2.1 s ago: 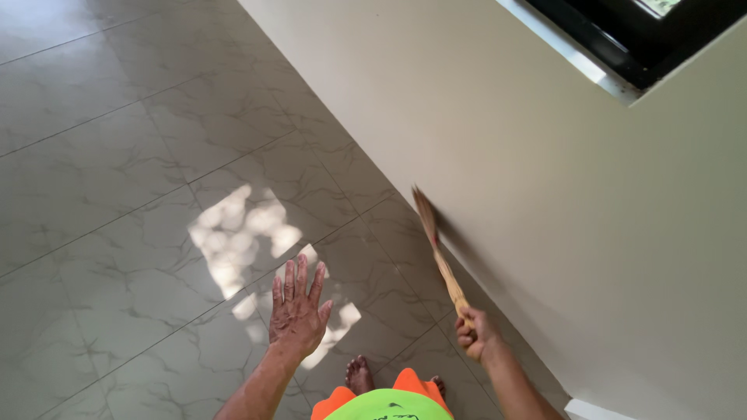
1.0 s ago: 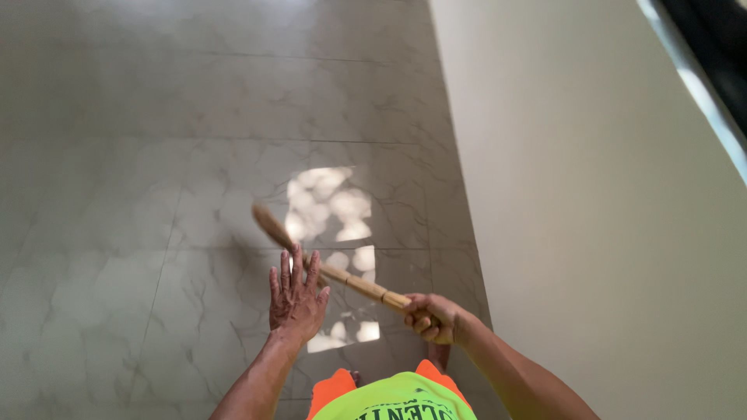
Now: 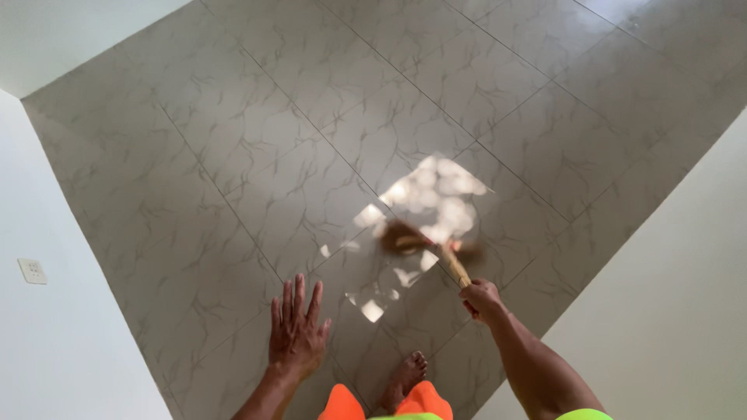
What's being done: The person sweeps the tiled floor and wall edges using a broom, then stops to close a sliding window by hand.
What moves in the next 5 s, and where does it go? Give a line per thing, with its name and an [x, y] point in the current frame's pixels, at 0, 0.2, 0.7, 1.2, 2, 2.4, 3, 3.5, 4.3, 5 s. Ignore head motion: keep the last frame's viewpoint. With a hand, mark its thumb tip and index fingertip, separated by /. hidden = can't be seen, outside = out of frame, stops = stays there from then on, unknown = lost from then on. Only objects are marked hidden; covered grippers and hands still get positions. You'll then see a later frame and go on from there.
straw hand broom: [441, 251] [422, 216] [301, 302] [394, 197] [253, 242] [356, 149] [213, 172] [338, 168] [205, 191] [352, 88]
left hand: [327, 323]/[315, 282] [312, 319]/[299, 278] [294, 266]/[278, 225] [277, 247]/[254, 211] [238, 231]/[203, 204] [218, 238]/[181, 212] [230, 219]/[200, 191] [210, 217]/[178, 188] [224, 214]/[191, 189] [209, 202]/[174, 180]
right hand: [462, 291]/[462, 290] [430, 290]/[442, 271] [344, 312]/[335, 309] [413, 218]/[416, 222] [322, 254]/[322, 249] [364, 173]/[367, 173] [290, 224]/[287, 209] [365, 180]/[370, 178] [300, 216]/[291, 207] [351, 133]/[351, 134]

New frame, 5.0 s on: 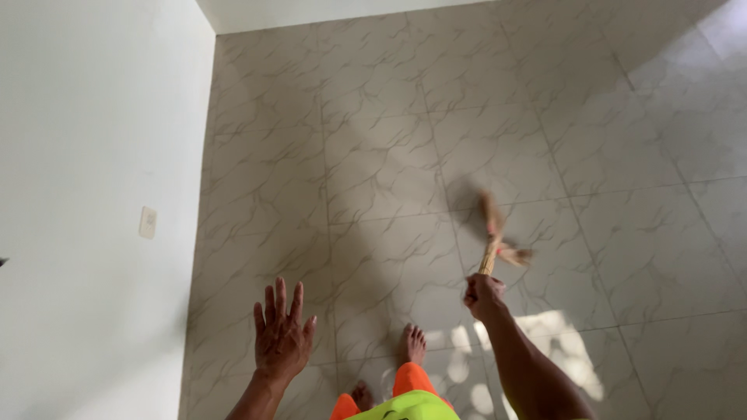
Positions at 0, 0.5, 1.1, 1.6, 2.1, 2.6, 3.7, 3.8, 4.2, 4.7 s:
straw hand broom: [495, 240] [343, 272] [459, 305] [423, 245] [364, 298] [474, 203] [442, 194] [466, 177] [338, 169] [378, 222]
left hand: [313, 318]/[296, 283] [312, 328]/[296, 294] [318, 339]/[307, 298] [343, 317]/[329, 280] [353, 304]/[340, 270] [329, 287]/[314, 256] [324, 242]/[307, 214] [325, 238]/[308, 211] [309, 224]/[292, 198] [313, 240]/[294, 213]
right hand: [472, 281]/[472, 283] [384, 339]/[382, 329] [494, 327]/[495, 336] [424, 312]/[423, 319] [404, 331]/[416, 335] [447, 266]/[465, 260] [448, 223]/[449, 224] [440, 220]/[447, 220] [366, 226]/[372, 219] [405, 242]/[408, 244]

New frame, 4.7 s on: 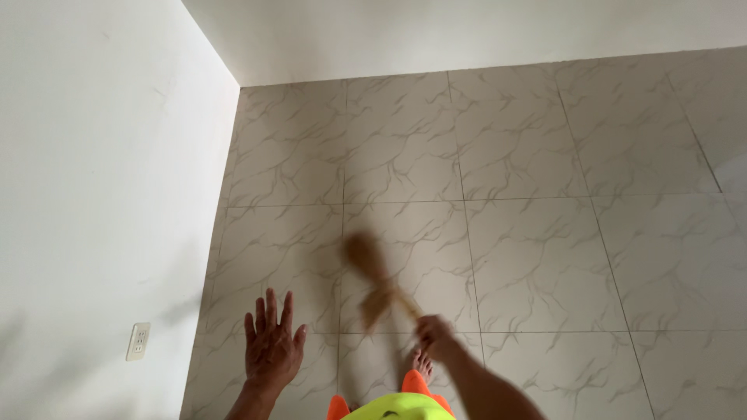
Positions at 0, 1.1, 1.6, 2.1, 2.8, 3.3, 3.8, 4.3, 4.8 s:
straw hand broom: [390, 289] [328, 316] [535, 285] [367, 288] [519, 267] [383, 251] [405, 307] [490, 244] [342, 277]
left hand: [305, 327]/[286, 292] [341, 348]/[331, 310] [329, 348]/[318, 312] [342, 347]/[329, 312] [322, 336]/[305, 303] [317, 325]/[299, 293] [316, 338]/[298, 306] [335, 323]/[321, 290] [351, 319]/[342, 284]
right hand: [419, 316]/[422, 320] [374, 370]/[373, 373] [506, 341]/[514, 340] [400, 381]/[407, 366] [497, 315]/[504, 315] [400, 338]/[409, 321] [441, 338]/[448, 343] [464, 304]/[474, 303] [393, 342]/[390, 332]

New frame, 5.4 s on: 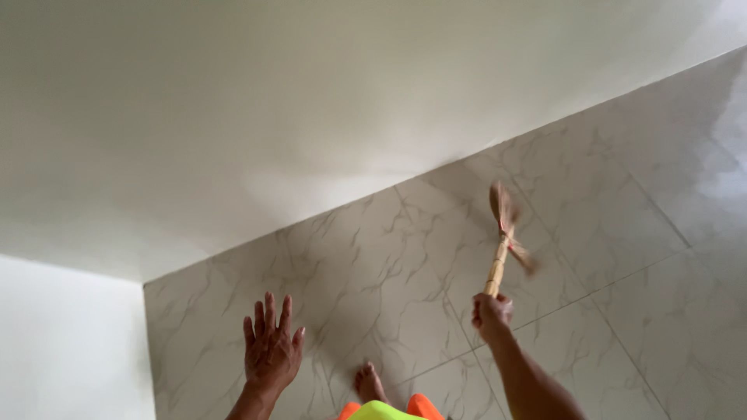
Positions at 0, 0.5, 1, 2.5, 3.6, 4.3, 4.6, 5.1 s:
straw hand broom: [504, 243] [334, 284] [421, 266] [469, 214] [484, 292] [339, 321] [440, 316] [505, 279]
left hand: [302, 332]/[285, 297] [311, 326]/[293, 293] [292, 320]/[270, 288] [253, 364]/[227, 333] [291, 325]/[285, 287] [319, 315]/[315, 277] [300, 318]/[294, 281] [323, 331]/[317, 294]
right hand: [476, 298]/[482, 299] [380, 332]/[387, 330] [443, 279]/[448, 282] [450, 257]/[453, 259] [485, 332]/[485, 340] [383, 373]/[389, 380] [473, 349]/[470, 352] [464, 349]/[483, 346]

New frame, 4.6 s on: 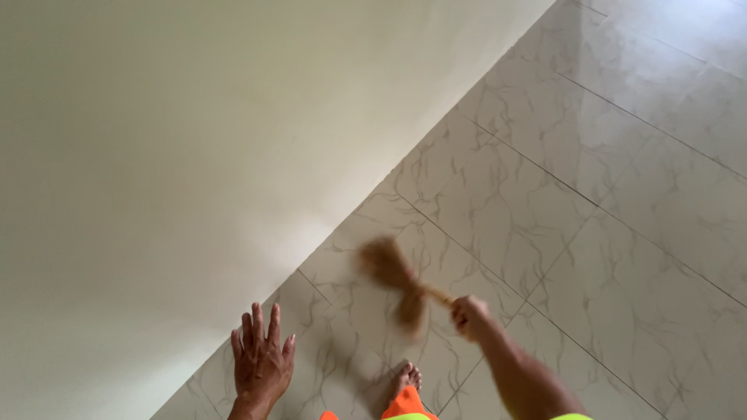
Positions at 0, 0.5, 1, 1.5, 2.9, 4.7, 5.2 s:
straw hand broom: [418, 287] [460, 232] [399, 323] [389, 371] [425, 266] outside outside
left hand: [291, 339]/[273, 306] [318, 341]/[299, 310] [334, 345]/[321, 309] [326, 315]/[312, 282] [401, 274]/[408, 244] [516, 384]/[555, 392] [526, 382]/[568, 392]
right hand: [455, 303]/[454, 307] [448, 305]/[462, 296] [437, 360]/[442, 365] [421, 344]/[423, 350] [455, 348]/[458, 342] outside outside

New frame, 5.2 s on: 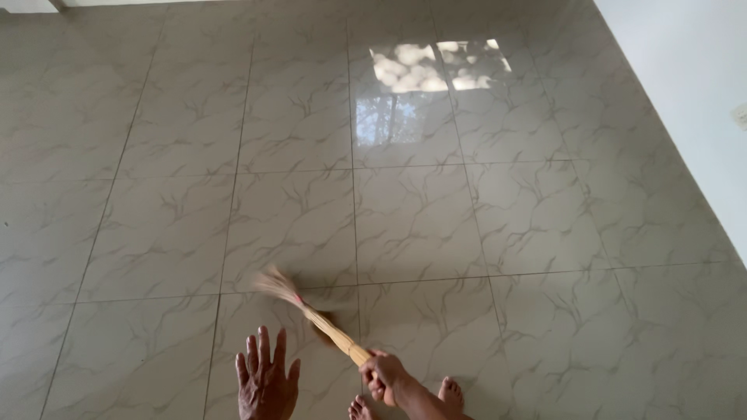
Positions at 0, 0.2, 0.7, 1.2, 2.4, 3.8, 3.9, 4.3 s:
straw hand broom: [317, 320] [346, 267] [499, 266] [346, 237] [349, 190] [421, 131] [450, 128] [428, 169]
left hand: [299, 361]/[281, 329] [314, 343]/[298, 311] [328, 317]/[315, 285] [335, 285]/[323, 255] [335, 196]/[327, 172] [346, 175]/[338, 154] [351, 171]/[344, 149] [356, 167]/[346, 149]
right hand: [365, 370]/[365, 355] [403, 332]/[402, 319] [492, 296]/[497, 302] [390, 284]/[388, 276] [392, 222]/[392, 219] [454, 177]/[457, 173] [473, 170]/[475, 166] [423, 197]/[424, 197]

